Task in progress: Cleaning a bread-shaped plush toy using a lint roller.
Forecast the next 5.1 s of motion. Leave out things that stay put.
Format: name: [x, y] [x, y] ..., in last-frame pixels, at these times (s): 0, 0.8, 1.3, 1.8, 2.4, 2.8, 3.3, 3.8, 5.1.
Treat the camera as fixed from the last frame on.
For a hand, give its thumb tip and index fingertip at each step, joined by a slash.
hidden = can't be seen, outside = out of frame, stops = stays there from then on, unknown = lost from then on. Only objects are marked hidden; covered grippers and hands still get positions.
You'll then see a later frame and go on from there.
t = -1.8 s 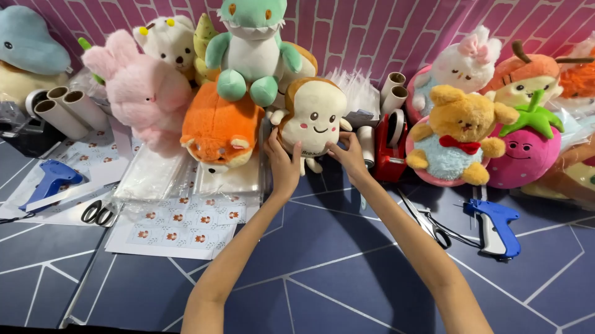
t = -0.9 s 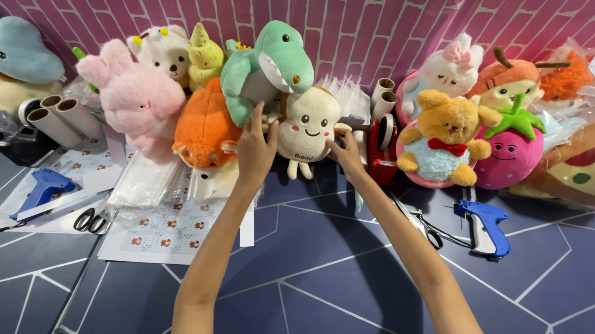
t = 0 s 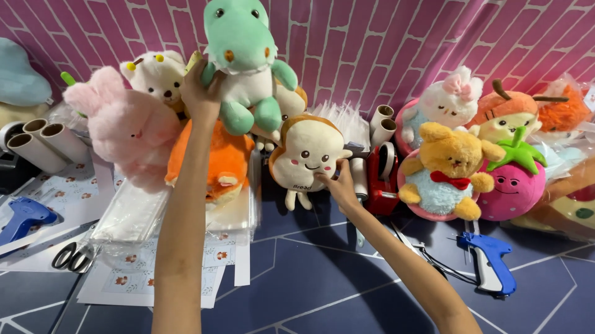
bread-slice plush toy: [310, 155] [408, 123] [390, 130] [361, 144] [355, 146] [349, 145] [363, 156] [344, 215] [324, 236]
green dinosaur plush toy: [244, 65] [279, 108] [289, 153] [283, 159] [289, 163] [283, 160] stops
lint roller with light blue handle: [359, 188] [359, 188] [359, 188] [359, 188] [359, 188] [359, 188] [359, 188] hidden [397, 242]
left hand: [218, 69]/[215, 73] [247, 116]/[245, 122] [266, 155]/[264, 143] [265, 160]/[264, 156] [283, 172]/[280, 143] [268, 163]/[283, 145] [294, 179]/[284, 145] [321, 255]/[294, 220] [321, 267]/[289, 231]
right hand: [316, 173]/[332, 163] [403, 156]/[428, 151] [393, 158]/[415, 152] [368, 169]/[389, 158] [363, 169]/[381, 158] [357, 167]/[376, 155] [371, 182]/[390, 169] [362, 236]/[378, 217] [412, 274]/[397, 252]

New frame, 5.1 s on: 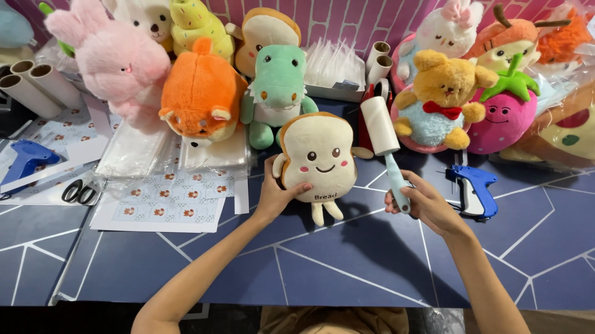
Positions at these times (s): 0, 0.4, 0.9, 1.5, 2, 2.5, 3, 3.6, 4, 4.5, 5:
bread-slice plush toy: [318, 158] [325, 149] [327, 148] [328, 148] [329, 148] [330, 148] stops
lint roller with light blue handle: [384, 139] [350, 143] [343, 135] [336, 139] [333, 140] [335, 141] [340, 132] [358, 114] [357, 111] [366, 99] [356, 122]
left hand: [315, 183]/[285, 156] [321, 173]/[295, 150] [321, 170]/[297, 146] [321, 170]/[298, 143] [320, 169]/[297, 141] [319, 169]/[299, 141] [321, 169]/[298, 141] [323, 172]/[302, 140] stops
right hand: [401, 189]/[388, 174] [366, 182]/[368, 175] [362, 184]/[365, 177] [357, 187]/[361, 177] [354, 191]/[358, 181] [354, 192]/[357, 183] [354, 189]/[358, 179] [367, 179]/[370, 170] [369, 178]/[373, 170] [372, 170]/[376, 160] [366, 180]/[369, 172]

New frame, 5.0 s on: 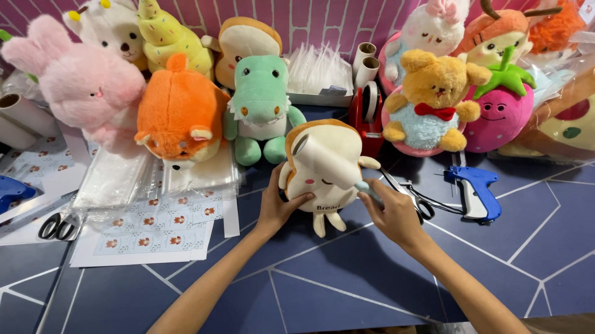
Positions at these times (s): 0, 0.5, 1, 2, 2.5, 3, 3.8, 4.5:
bread-slice plush toy: [323, 165] [321, 165] [321, 163] [321, 156] [320, 151] [319, 151] [317, 151] [326, 151]
lint roller with light blue handle: [332, 165] [341, 164] [329, 184] [328, 191] [327, 192] [340, 179] [360, 166] [336, 195]
left hand: [316, 195]/[289, 159] [315, 191]/[289, 157] [315, 188]/[287, 156] [311, 171]/[288, 146] [310, 171]/[287, 144] [313, 173]/[284, 146] [312, 172]/[280, 146] [309, 177]/[291, 147]
right hand: [360, 195]/[362, 186] [365, 196]/[366, 187] [357, 204]/[359, 195] [357, 202]/[359, 193] [357, 202]/[360, 193] [366, 200]/[366, 187] [379, 200]/[382, 201] [364, 213]/[369, 206]

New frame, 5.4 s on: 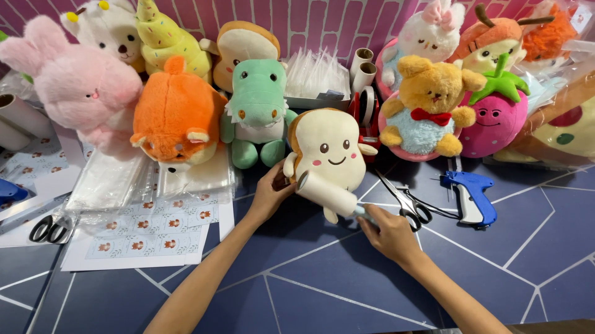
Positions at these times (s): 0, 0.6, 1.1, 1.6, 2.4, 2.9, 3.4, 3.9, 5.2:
lint roller with light blue handle: [333, 197] [333, 189] [324, 200] [333, 187] [349, 174] [337, 183] [328, 191] [322, 193] [342, 147]
right hand: [359, 219]/[363, 210] [356, 216]/[360, 209] [351, 221]/[356, 212] [358, 215]/[362, 207] [368, 208]/[372, 201] [362, 210]/[367, 201] [355, 215]/[360, 206] [352, 216]/[356, 205] [362, 183]/[367, 176]

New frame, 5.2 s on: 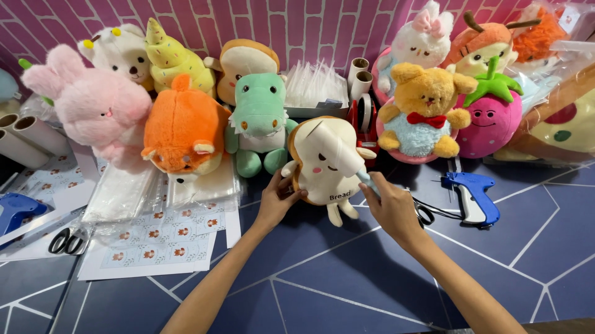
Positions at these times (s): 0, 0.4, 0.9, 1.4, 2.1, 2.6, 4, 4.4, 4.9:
lint roller with light blue handle: [341, 153] [352, 155] [341, 167] [324, 193] [340, 161] [337, 154] [328, 205] [342, 179] [357, 173]
left hand: [308, 191]/[295, 166] [307, 190]/[294, 165] [303, 188]/[293, 162] [299, 187]/[289, 163] [301, 192]/[293, 168] [300, 190]/[293, 167] [297, 187]/[289, 165] [301, 185]/[291, 162] [301, 183]/[289, 160]
right hand: [362, 187]/[366, 180] [370, 190]/[375, 184] [360, 201]/[366, 196] [351, 212]/[356, 203] [359, 195]/[363, 187] [363, 186]/[367, 178] [361, 218]/[365, 210] [366, 205]/[369, 196] [375, 201]/[378, 193]

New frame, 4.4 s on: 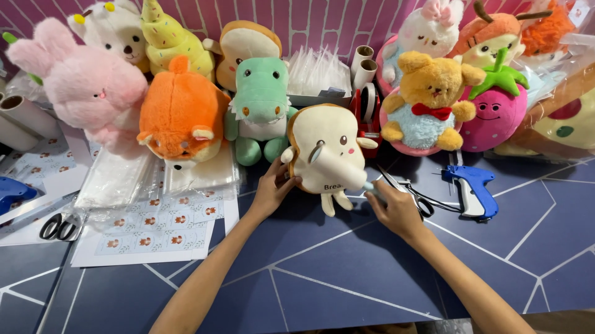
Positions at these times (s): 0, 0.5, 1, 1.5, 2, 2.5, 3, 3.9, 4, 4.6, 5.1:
lint roller with light blue handle: [343, 170] [358, 164] [340, 194] [347, 175] [362, 161] [367, 152] [370, 151] [363, 160] [370, 151] [368, 153] [353, 171]
right hand: [367, 196]/[371, 187] [376, 192]/[379, 185] [372, 204]/[374, 194] [376, 192]/[378, 185] [384, 187]/[384, 180] [386, 183]/[386, 175] [387, 183]/[386, 180] [382, 189]/[383, 181] [388, 183]/[387, 177] [387, 184]/[387, 177] [376, 194]/[379, 184]

